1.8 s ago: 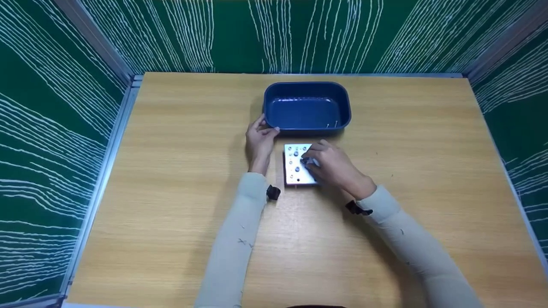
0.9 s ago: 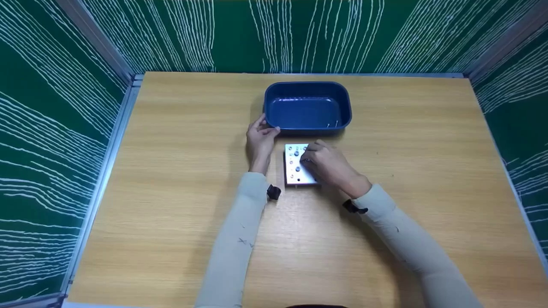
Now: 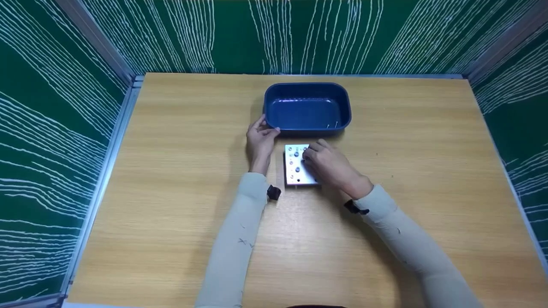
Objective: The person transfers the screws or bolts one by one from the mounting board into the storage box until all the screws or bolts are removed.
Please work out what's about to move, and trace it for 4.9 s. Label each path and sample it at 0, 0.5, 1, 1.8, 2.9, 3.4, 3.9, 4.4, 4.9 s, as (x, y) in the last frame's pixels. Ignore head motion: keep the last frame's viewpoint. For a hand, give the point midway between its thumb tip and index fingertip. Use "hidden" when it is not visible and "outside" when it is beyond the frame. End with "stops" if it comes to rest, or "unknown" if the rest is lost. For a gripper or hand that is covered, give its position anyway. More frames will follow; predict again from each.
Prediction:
small silver screw: (304, 160) (304, 159) (312, 153) (321, 137) (327, 118) (327, 116) (325, 118) (323, 121) (322, 123)
right hand: (315, 157) (317, 156) (323, 153) (331, 135) (339, 113) (337, 111) (335, 112) (333, 115) (332, 117)

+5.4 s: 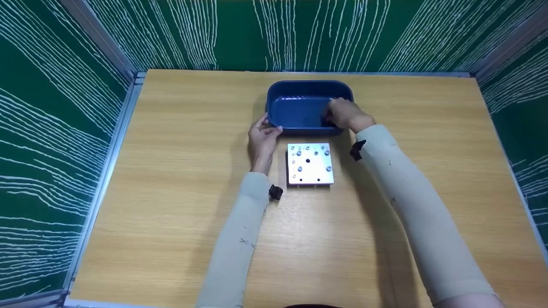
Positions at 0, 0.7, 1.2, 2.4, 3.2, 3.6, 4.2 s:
right hand: (336, 116) (337, 116) (334, 114) (329, 119) (336, 130) (332, 140) (326, 149)

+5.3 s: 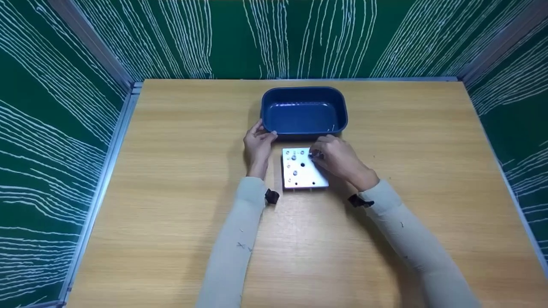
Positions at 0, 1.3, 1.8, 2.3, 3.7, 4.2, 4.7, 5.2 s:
small silver screw: (311, 157) (310, 156) (309, 157) (310, 156) (316, 147) (319, 140) (322, 128) (322, 121)
right hand: (323, 154) (319, 153) (319, 154) (318, 153) (327, 143) (329, 135) (331, 122) (332, 117)

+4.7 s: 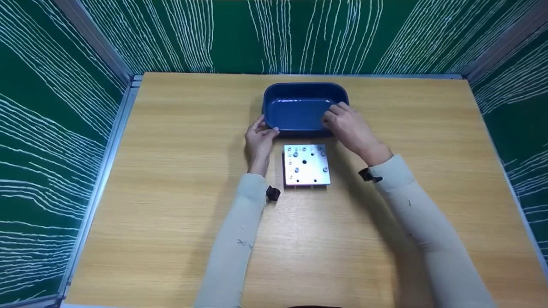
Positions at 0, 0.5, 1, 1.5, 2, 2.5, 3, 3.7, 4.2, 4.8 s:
right hand: (334, 119) (335, 114) (332, 115) (330, 119) (331, 118) (332, 117) (332, 116) (328, 122) (327, 137) (326, 144)

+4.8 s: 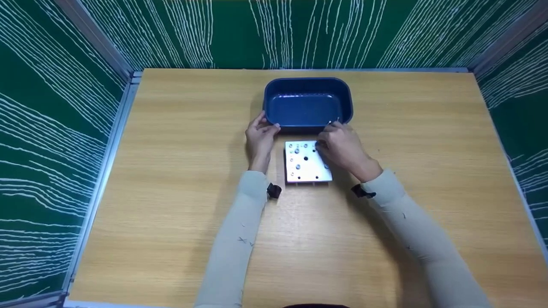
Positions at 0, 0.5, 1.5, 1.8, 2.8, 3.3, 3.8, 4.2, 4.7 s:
small silver screw: (319, 145) (319, 144) (320, 143) (320, 143) (321, 137) (322, 127) (328, 114) stops
right hand: (328, 140) (329, 139) (330, 138) (329, 139) (331, 134) (333, 121) (338, 108) stops

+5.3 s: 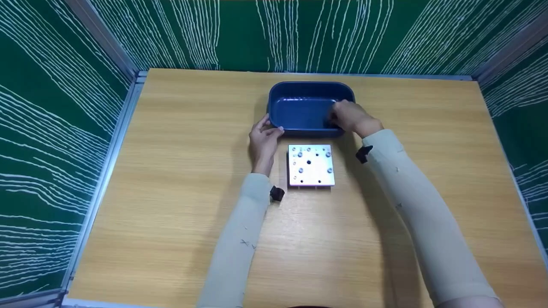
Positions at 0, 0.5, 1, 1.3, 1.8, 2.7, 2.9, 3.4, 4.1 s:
right hand: (340, 118) (339, 118) (340, 118) (339, 116) (335, 119) (323, 141) (322, 143) stops

